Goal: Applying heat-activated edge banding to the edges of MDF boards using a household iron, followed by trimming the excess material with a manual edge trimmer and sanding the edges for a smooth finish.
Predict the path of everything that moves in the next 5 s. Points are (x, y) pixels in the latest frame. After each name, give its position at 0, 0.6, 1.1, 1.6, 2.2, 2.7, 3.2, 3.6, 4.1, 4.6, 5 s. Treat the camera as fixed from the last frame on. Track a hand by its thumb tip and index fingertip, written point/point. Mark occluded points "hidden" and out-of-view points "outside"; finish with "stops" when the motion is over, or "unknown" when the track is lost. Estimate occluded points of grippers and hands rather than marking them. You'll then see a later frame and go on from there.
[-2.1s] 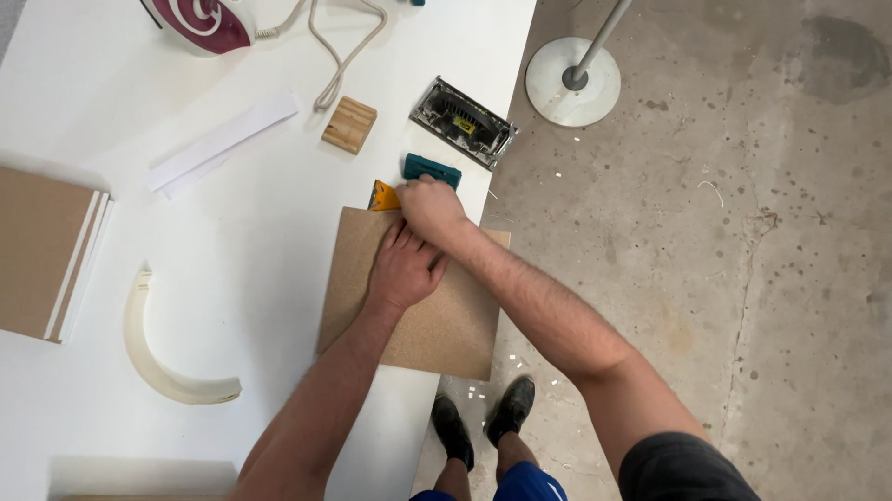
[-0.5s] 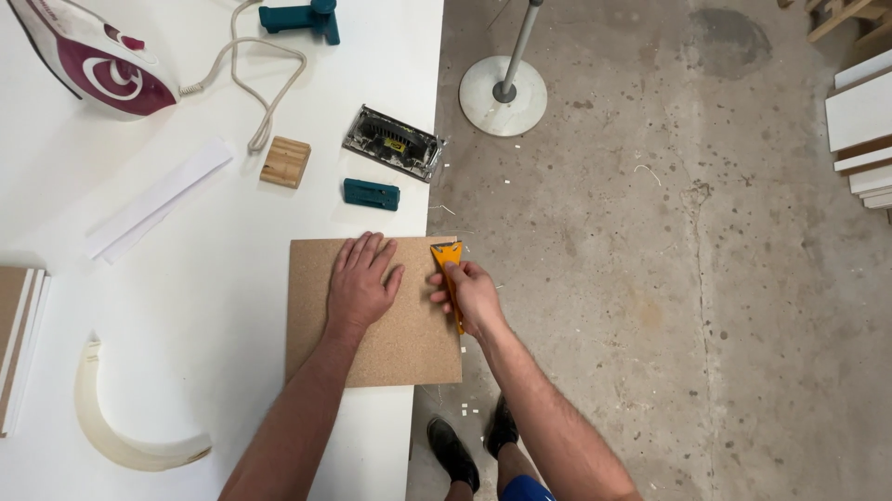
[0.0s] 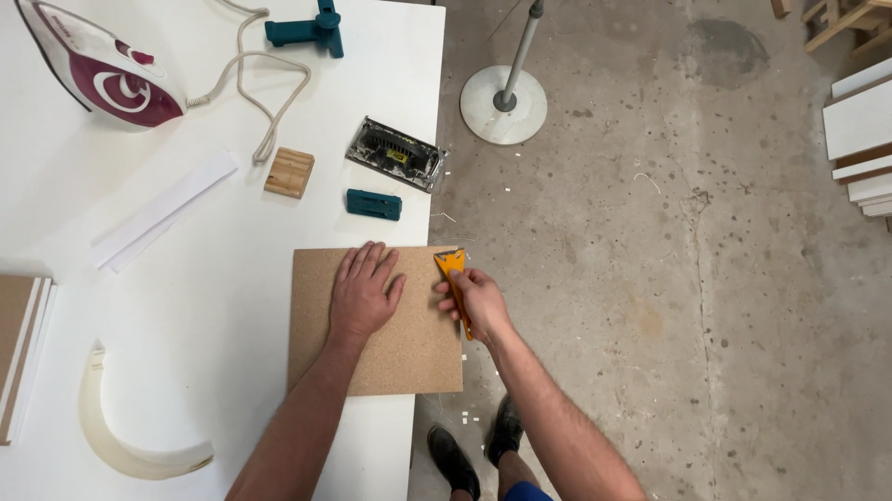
orange scraper: (453, 276) (394, 180) (364, 185) stops
black hand sander: (396, 153) (396, 153) (388, 151) (479, 366) (468, 370) (455, 355) (449, 339) (454, 388) (454, 387) (462, 388) (463, 375)
right hand: (454, 272)/(449, 281) (401, 201)/(406, 178) (386, 156)/(387, 128) (487, 352)/(485, 342) (473, 348)/(472, 344) (454, 339)/(464, 337) (448, 332)/(460, 325) (449, 370)/(465, 368) (447, 372)/(463, 372) (463, 360)/(467, 361) (468, 345)/(469, 346)

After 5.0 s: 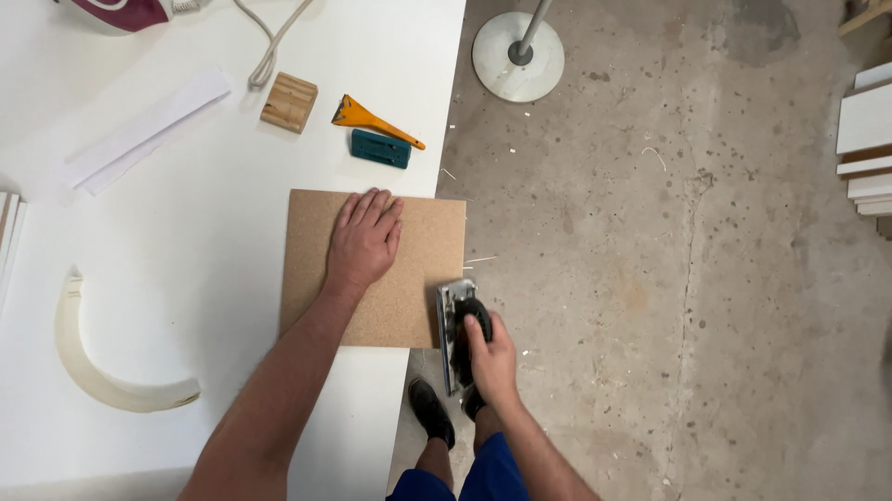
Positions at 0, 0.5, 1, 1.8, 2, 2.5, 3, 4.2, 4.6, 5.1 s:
black hand sander: (463, 335) (452, 317) (455, 389) (551, 395) (543, 397) (470, 365) (458, 246) (444, 310) (448, 354) (459, 308)
MDF board with white banded edge: (374, 269) (375, 274) (376, 267) (345, 306) (370, 266) (362, 290) stops
left hand: (400, 224)/(401, 206) (401, 224)/(401, 206) (403, 226)/(403, 207) (435, 327)/(431, 322) (444, 247)/(431, 228) (414, 240)/(390, 203) (415, 242)/(400, 212) (393, 237)/(394, 211) stops
right hand: (470, 306)/(469, 307) (453, 295)/(464, 299) (460, 394)/(468, 380) (562, 391)/(558, 383) (554, 392)/(549, 388) (481, 356)/(476, 360) (458, 240)/(461, 239) (444, 301)/(459, 301) (449, 326)/(458, 332) (460, 289)/(464, 285)

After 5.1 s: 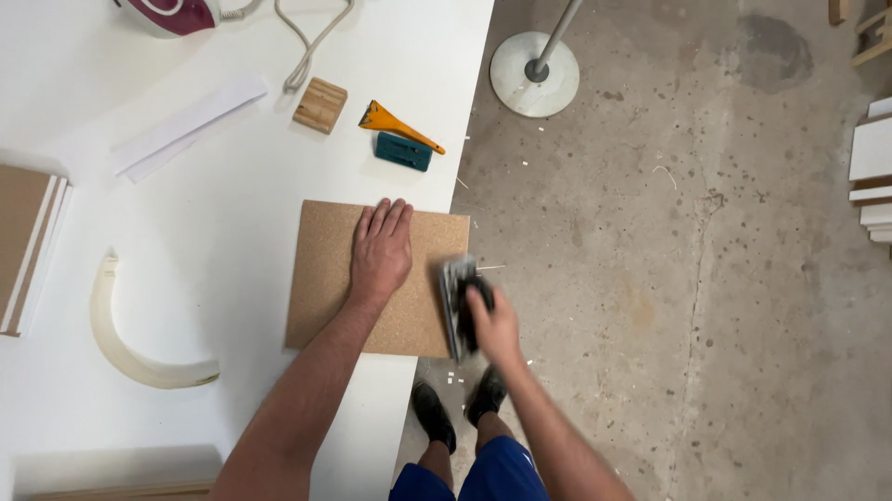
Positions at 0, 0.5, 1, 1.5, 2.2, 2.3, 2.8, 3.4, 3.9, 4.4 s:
black hand sander: (466, 306) (455, 257) (464, 218) (498, 182) (420, 61) stops
MDF board with white banded edge: (378, 278) (373, 277) (378, 283) (375, 285) (368, 260) (370, 259) (418, 315) (549, 466) (577, 431) (544, 364)
left hand: (404, 232)/(408, 210) (403, 233)/(408, 209) (405, 232)/(410, 209) (409, 230)/(406, 206) (447, 290)/(422, 263) (443, 297)/(422, 265) (424, 345)/(409, 349) outside (534, 338)/(523, 394) outside
right hand: (468, 286)/(472, 283) (458, 253)/(466, 256) (463, 203)/(476, 206) (501, 169)/(512, 158) (443, 143)/(429, 132) (453, 198)/(434, 187) (428, 284)/(396, 281) (495, 261)/(406, 259) (500, 303)/(485, 292) (505, 276)/(469, 277)

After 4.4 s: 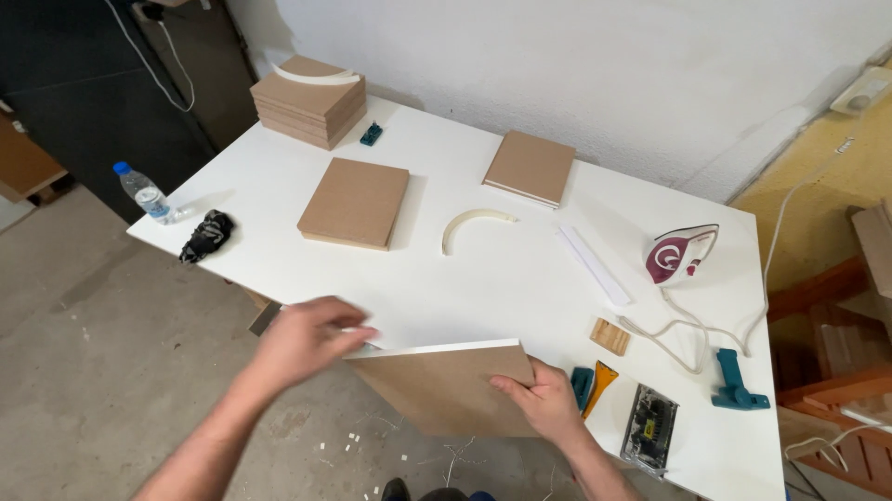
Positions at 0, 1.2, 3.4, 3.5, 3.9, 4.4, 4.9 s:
MDF board with white banded edge: (446, 390) (457, 362) (538, 157) stops
MDF board with raw edges: (355, 202) (355, 202) (355, 202) (355, 202) (363, 202) (359, 202) (427, 199)
left hand: (375, 346)/(370, 319) (357, 327)/(373, 319) unknown
right hand: (496, 382)/(496, 366) (527, 346)/(526, 332) (490, 247)/(490, 260) (466, 295)/(472, 304) (474, 335)/(478, 343) (468, 330)/(474, 340) (499, 310)/(498, 314)

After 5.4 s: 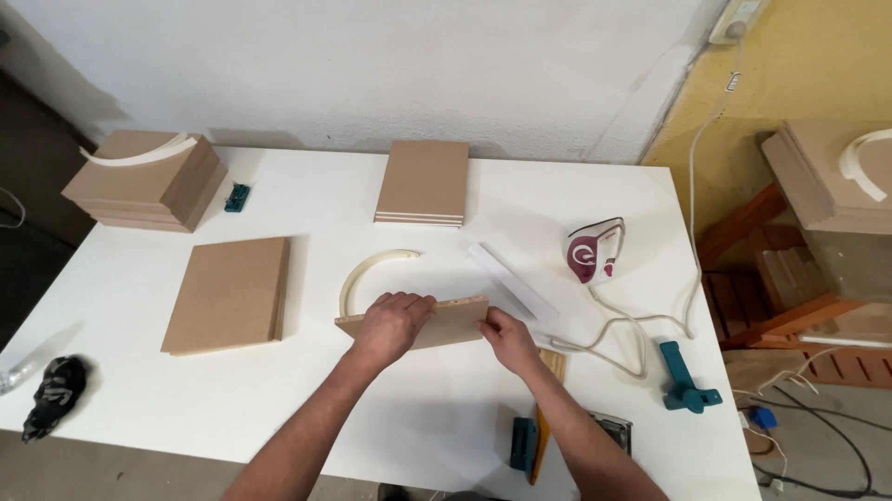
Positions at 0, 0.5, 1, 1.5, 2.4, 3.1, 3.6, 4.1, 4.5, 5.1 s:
white edge banding strip: hidden hidden hidden (370, 263) (274, 230) (434, 299) (424, 310) (423, 307) stops
left hand: (430, 312)/(431, 304) (437, 310)/(438, 300) (328, 309)/(329, 311) (341, 294)/(343, 299) (311, 264)/(308, 263) (355, 332)/(363, 331) (350, 335)/(352, 330) (352, 336)/(354, 326) (352, 320)/(353, 310) (352, 327)/(352, 312)
right hand: (477, 324)/(481, 327) (482, 321)/(484, 320) (486, 305)/(484, 288) (487, 306)/(488, 291) (489, 310)/(489, 303) (506, 277)/(503, 280) (496, 294)/(502, 296) (493, 288)/(498, 286) (496, 294)/(496, 291) (491, 297)/(493, 292)

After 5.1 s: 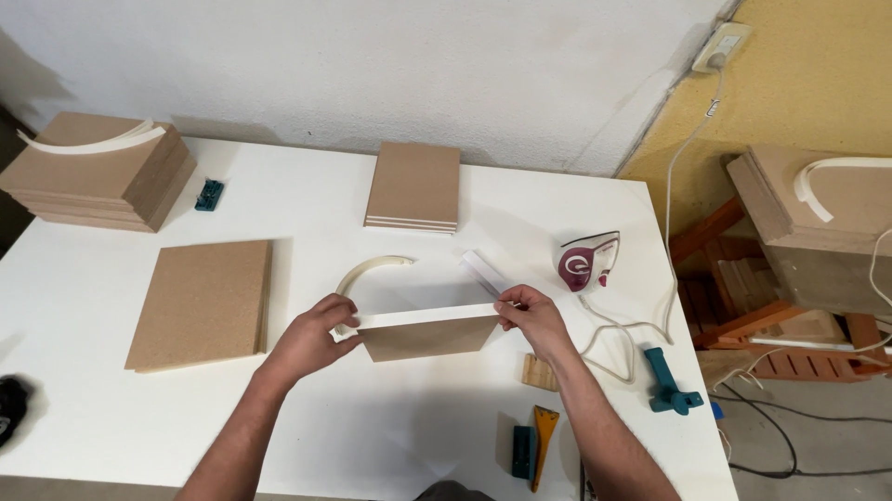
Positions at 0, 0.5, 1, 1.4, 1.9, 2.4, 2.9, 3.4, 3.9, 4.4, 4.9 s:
MDF board with raw edges: (428, 337) (436, 333) (444, 331) (442, 333) (438, 338) (437, 337) (424, 338) (410, 343) (419, 343) (429, 343) (431, 342)
white edge banding strip: (425, 315) (431, 313) (435, 312) (432, 312) (429, 311) (424, 312) (397, 313) hidden hidden hidden hidden
folded white paper strip: (486, 271) (486, 271) (492, 275) (491, 277) (515, 309) (510, 307) (483, 309) (436, 318) stops
left hand: (355, 341)/(355, 325) (441, 343)/(443, 319) (443, 341)/(443, 314) (438, 340)/(439, 317) (437, 339)/(434, 311) (440, 339)/(443, 316) (339, 328)/(334, 307) (354, 316)/(353, 302) (367, 332)/(377, 323) (367, 337)/(377, 329) (432, 330)/(440, 319)
right hand: (498, 309)/(499, 304) (508, 290)/(506, 290) (517, 299)/(519, 280) (540, 276)/(531, 271) (552, 309)/(544, 301) (493, 317)/(484, 309) (464, 318)/(455, 315) (402, 328)/(395, 326) (443, 326)/(434, 321) (498, 311)/(506, 299) (495, 306)/(503, 295)

